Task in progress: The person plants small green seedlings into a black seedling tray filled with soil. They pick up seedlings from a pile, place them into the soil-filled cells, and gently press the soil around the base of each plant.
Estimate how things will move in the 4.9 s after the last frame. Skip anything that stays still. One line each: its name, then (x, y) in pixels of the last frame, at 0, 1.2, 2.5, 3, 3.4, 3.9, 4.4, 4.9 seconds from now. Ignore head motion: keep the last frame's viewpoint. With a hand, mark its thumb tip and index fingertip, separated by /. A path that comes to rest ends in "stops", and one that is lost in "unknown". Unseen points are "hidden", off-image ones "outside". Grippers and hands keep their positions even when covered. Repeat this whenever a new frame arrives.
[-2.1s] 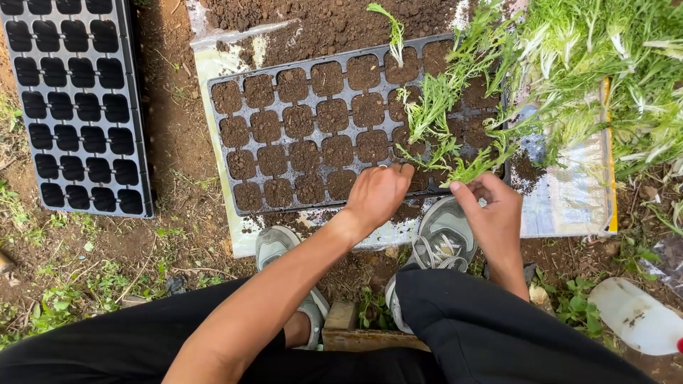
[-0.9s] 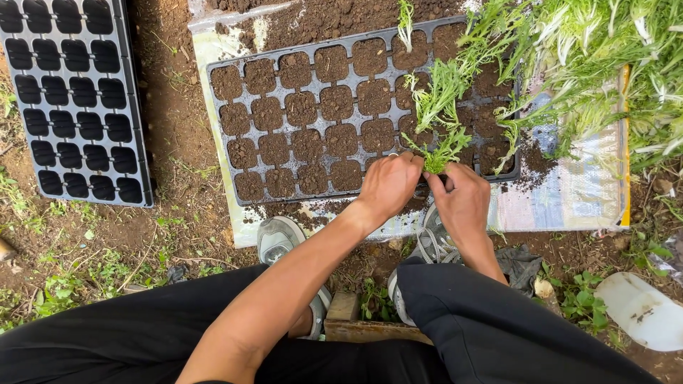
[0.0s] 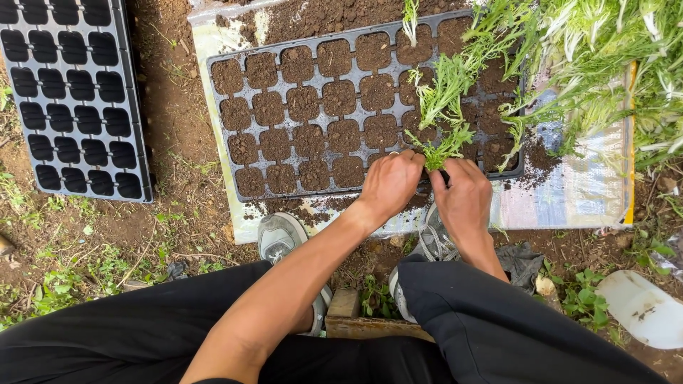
slender green seedling: hidden hidden hidden hidden hidden hidden outside (679, 185)
left hand: (408, 170)/(415, 174) (400, 208)/(397, 210) (394, 202)/(391, 201) (381, 207)/(373, 206) (318, 178)/(326, 176) (281, 172)/(285, 176) (298, 158)/(291, 164) (267, 99)/(242, 131)
right hand: (435, 171)/(439, 178) (427, 172)/(434, 176) (422, 172)/(427, 171) (453, 205)/(469, 182) (584, 169)/(595, 166) (550, 131)/(556, 126) outside (652, 183)/(668, 193)

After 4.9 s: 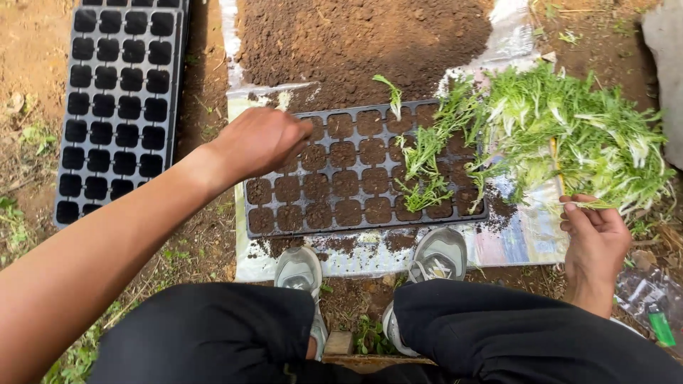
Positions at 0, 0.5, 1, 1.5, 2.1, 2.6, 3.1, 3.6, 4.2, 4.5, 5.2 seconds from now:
slender green seedling: (585, 205) (503, 144) (430, 118) (403, 107) (377, 103) (374, 104) (368, 107) (363, 108) (366, 117) stops
left hand: (306, 133)/(286, 153) (349, 101)/(357, 121) (351, 98)/(355, 116) (355, 111)/(361, 117) (352, 115)/(356, 120) (355, 116)/(356, 120) (339, 109)/(345, 113) (340, 139)/(352, 135) (339, 134)/(350, 132) (336, 136)/(353, 129) (333, 140)/(349, 134)
right hand: (569, 205)/(580, 210) (482, 148)/(489, 136) (413, 126)/(415, 120) (394, 118)/(391, 109) (374, 109)/(369, 103) (372, 110)/(367, 103) (367, 112)/(363, 108) (362, 117)/(359, 106) (366, 121)/(363, 115) (368, 122)/(364, 117) (367, 123)/(368, 122)

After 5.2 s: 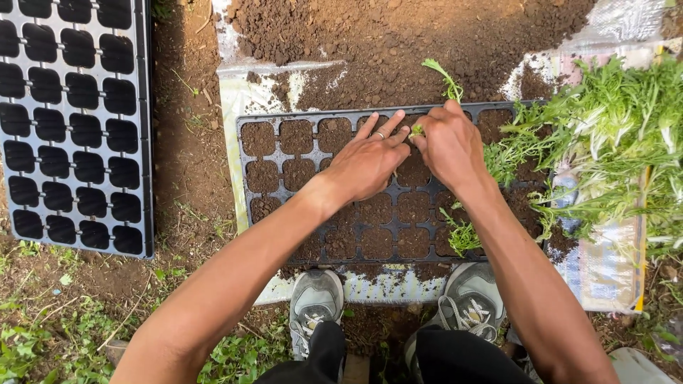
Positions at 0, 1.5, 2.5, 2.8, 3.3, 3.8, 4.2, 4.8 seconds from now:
small yellowish seedling: hidden hidden (518, 202) (467, 175) (453, 169) (434, 163) (425, 166) (418, 170)
thin wooden stick: hidden (348, 246) hidden hidden hidden hidden hidden (392, 211)
left hand: (377, 172)/(399, 164) (338, 251)/(340, 251) (393, 180)/(414, 176) (413, 177)/(417, 178) (411, 174)/(415, 178) (401, 174)/(408, 180) (403, 175)/(406, 181) (383, 209)/(387, 211)
right hand: (420, 139)/(421, 138) (662, 271)/(669, 272) (509, 214)/(511, 206) (466, 190)/(471, 180) (450, 180)/(461, 168) (433, 175)/(436, 163) (429, 176)/(428, 163) (423, 177)/(421, 168)

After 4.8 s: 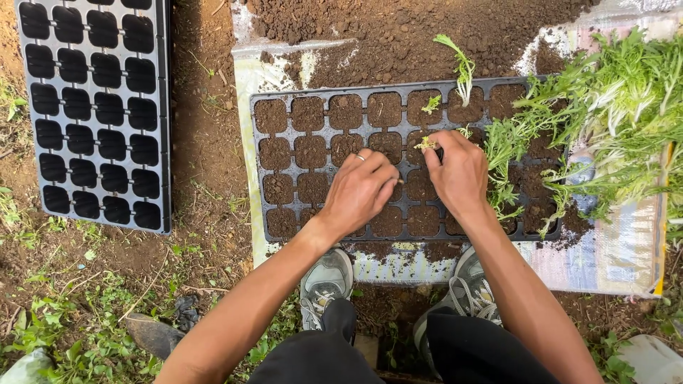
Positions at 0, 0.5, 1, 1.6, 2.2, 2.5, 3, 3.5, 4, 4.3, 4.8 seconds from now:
thin wooden stick: (399, 181) hidden hidden hidden hidden (395, 201) (352, 241) (352, 269) (341, 271) (342, 271) (336, 240)
left hand: (390, 180)/(394, 182) (401, 193)/(407, 191) (402, 192)/(411, 189) (398, 180)/(412, 176) (404, 179)/(406, 176) (387, 197)/(387, 203) (343, 248)/(343, 245) (344, 277)/(341, 269) (336, 277)/(340, 269) (340, 275)/(341, 267) (318, 259)/(341, 255)
right hand: (431, 150)/(429, 141) (424, 161)/(428, 140) (425, 157)/(426, 145) (426, 156)/(427, 144) (427, 156)/(433, 145) (455, 180)/(465, 146) outside (623, 199)/(622, 214) (656, 218)/(667, 218) outside outside

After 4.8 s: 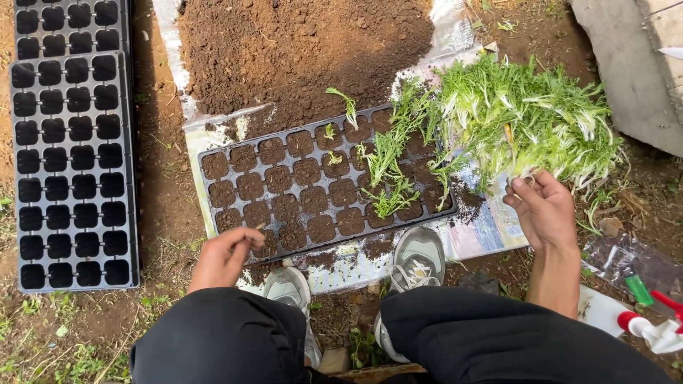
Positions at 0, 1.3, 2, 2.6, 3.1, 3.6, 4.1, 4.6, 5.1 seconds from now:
small leafy green seedling: hidden (483, 194) (500, 191) (386, 174) (348, 175) (346, 179) (338, 182) stops
left hand: (246, 245)/(264, 240) (279, 228)/(295, 223) (310, 195)/(327, 191) (320, 196)/(326, 197) (331, 196)/(335, 196) (328, 198)/(332, 199) (321, 196)/(325, 198) (319, 220)/(321, 216) (325, 230)/(328, 226)
right hand: (515, 183)/(528, 184) (484, 205)/(494, 202) (485, 195)/(492, 192) (380, 181)/(380, 174) (348, 184)/(348, 178) (349, 188)/(349, 183) (342, 190)/(342, 186) (336, 195)/(340, 187) (339, 196)/(344, 192)

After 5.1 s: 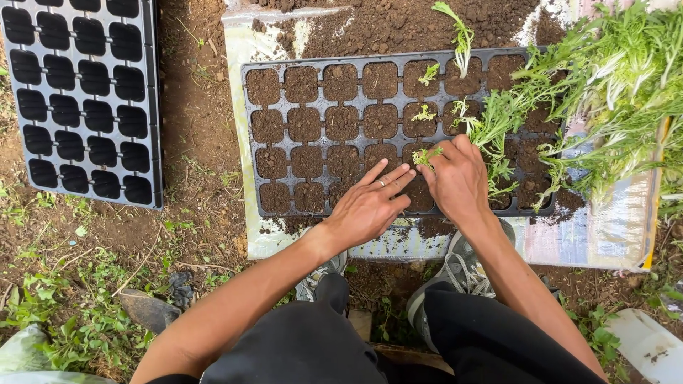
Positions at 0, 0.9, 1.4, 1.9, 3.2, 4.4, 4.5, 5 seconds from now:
pale green seedling: hidden hidden hidden (632, 201) (632, 234) (446, 202) (450, 202) (443, 201)
thin wooden stick: hidden hidden (355, 251) (380, 221) hidden hidden hidden hidden
left hand: (399, 210)/(403, 206) (400, 222)/(399, 221) (350, 252)/(351, 251) (375, 224)/(376, 220) (424, 197)/(416, 214) (410, 204)/(415, 207) (407, 205)/(411, 209) (408, 202)/(409, 206)
right hand: (422, 167)/(430, 163) (422, 173)/(428, 162) (625, 205)/(628, 206) (624, 220)/(636, 214) (599, 231)/(617, 233) (445, 210)/(449, 207) (449, 207)/(453, 206) (442, 206)/(454, 211)

